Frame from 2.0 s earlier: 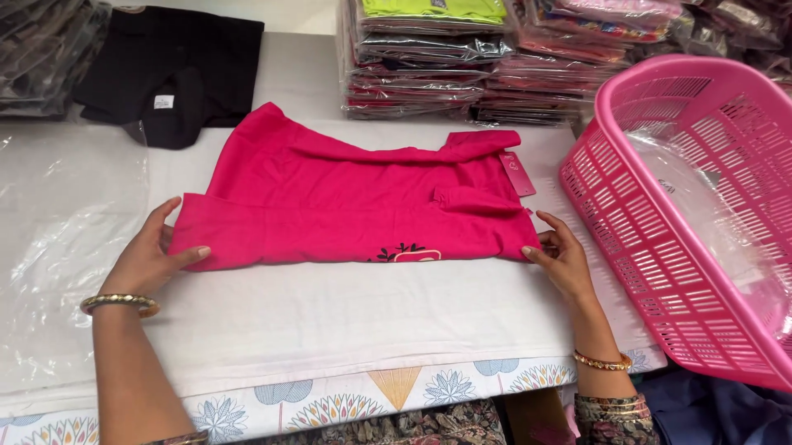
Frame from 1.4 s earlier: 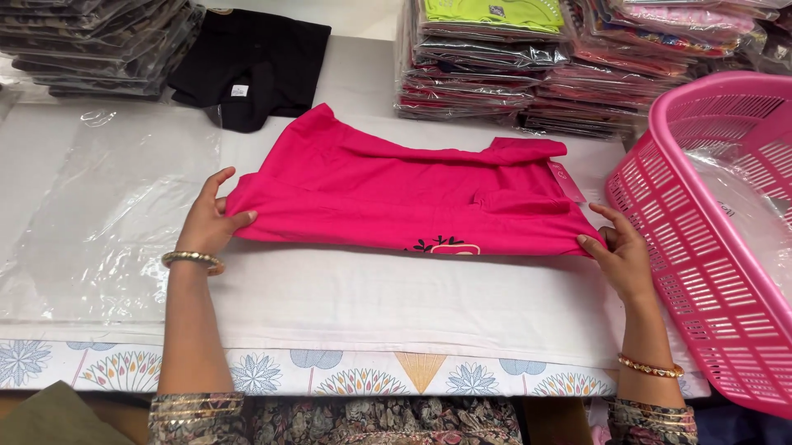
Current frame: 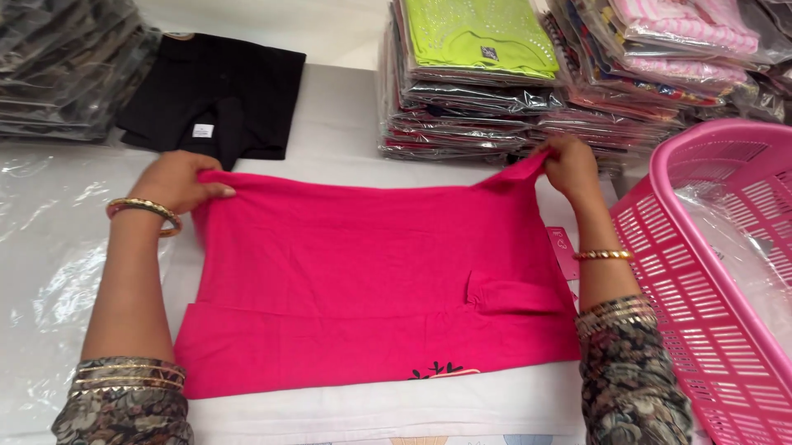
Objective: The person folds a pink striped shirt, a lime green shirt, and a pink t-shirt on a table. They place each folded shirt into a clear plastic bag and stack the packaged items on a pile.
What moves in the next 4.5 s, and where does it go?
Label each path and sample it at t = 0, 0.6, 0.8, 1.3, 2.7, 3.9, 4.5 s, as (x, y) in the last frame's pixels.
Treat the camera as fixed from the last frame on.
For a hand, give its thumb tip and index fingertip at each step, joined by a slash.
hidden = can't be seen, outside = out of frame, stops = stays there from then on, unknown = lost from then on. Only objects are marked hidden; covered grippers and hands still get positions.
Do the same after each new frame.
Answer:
pink printed t-shirt: (377, 282) (365, 266) (366, 278) (376, 273) (364, 257) (370, 253) (384, 253)
left hand: (235, 197)/(223, 187) (206, 198)/(198, 190) (191, 239)/(198, 225) (233, 219)/(229, 203) (478, 241)/(474, 225) (502, 220)/(511, 204) (376, 300)/(377, 265)
right hand: (546, 159)/(538, 150) (553, 191)/(544, 176) (553, 233)/(547, 218) (522, 192)/(527, 174) (540, 252)/(548, 229) (554, 285)/(556, 257) (557, 284)/(592, 291)

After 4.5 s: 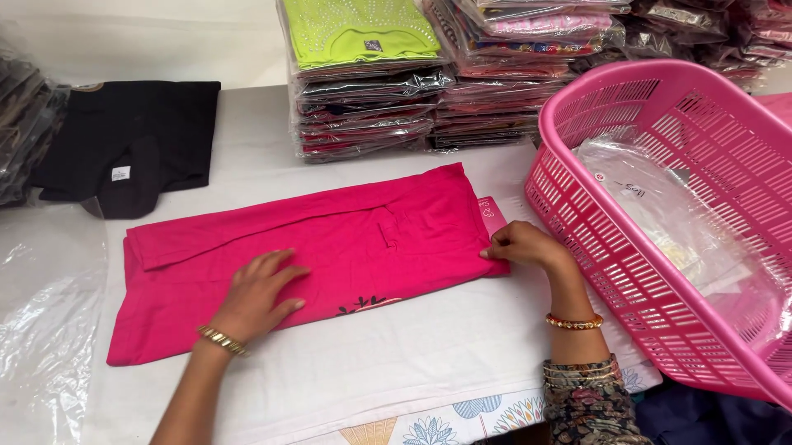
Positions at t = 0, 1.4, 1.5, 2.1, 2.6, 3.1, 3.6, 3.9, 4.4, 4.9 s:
pink printed t-shirt: (316, 257) (328, 252) (327, 252) (310, 260) (335, 229) (253, 273) (311, 239) (319, 232) (293, 265) (350, 254)
left hand: (305, 302)/(304, 269) (172, 288)/(142, 286) (170, 283)/(145, 277) (133, 290)/(88, 263) (159, 307)/(119, 266) (147, 307)/(109, 267) (146, 305)/(128, 283) (146, 306)/(116, 281) (192, 303)/(147, 248) (315, 292)/(310, 239)
right hand: (484, 254)/(516, 254) (417, 262)/(412, 223) (419, 263)/(414, 225) (403, 252)/(398, 220) (161, 227)/(147, 216) (144, 223)/(124, 204) (153, 252)/(152, 243) (145, 230)/(135, 214) (187, 220)/(174, 216) (311, 194)/(287, 202)

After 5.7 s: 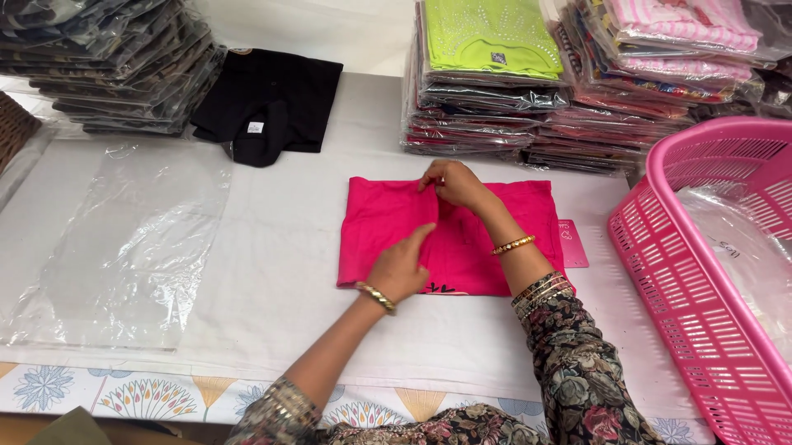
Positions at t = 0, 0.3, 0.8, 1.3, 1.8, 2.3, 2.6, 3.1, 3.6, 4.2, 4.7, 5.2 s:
pink printed t-shirt: (452, 241) (407, 235) (400, 239) (447, 223) (477, 238) (487, 247) (498, 241) (525, 190) (430, 179) (414, 250) (412, 256) (416, 257)
left hand: (419, 269)/(429, 223) (290, 242)/(276, 185) (282, 251)/(263, 200) (478, 263)/(489, 207) (564, 273)/(574, 230) (546, 184)/(546, 178) (549, 203)/(543, 163) (471, 142)/(472, 131) (378, 113)/(380, 101) (364, 303)/(366, 291) (363, 173)/(360, 159) (365, 174)/(359, 153)
right hand: (441, 191)/(422, 189) (338, 153)/(329, 144) (301, 167)/(295, 166) (489, 164)/(473, 164) (566, 187)/(545, 185) (588, 243)/(588, 234) (548, 279)/(583, 243) (624, 233)/(653, 185) (535, 128)/(543, 118) (503, 318)/(493, 303) (475, 178)/(478, 173) (469, 179)/(474, 168)

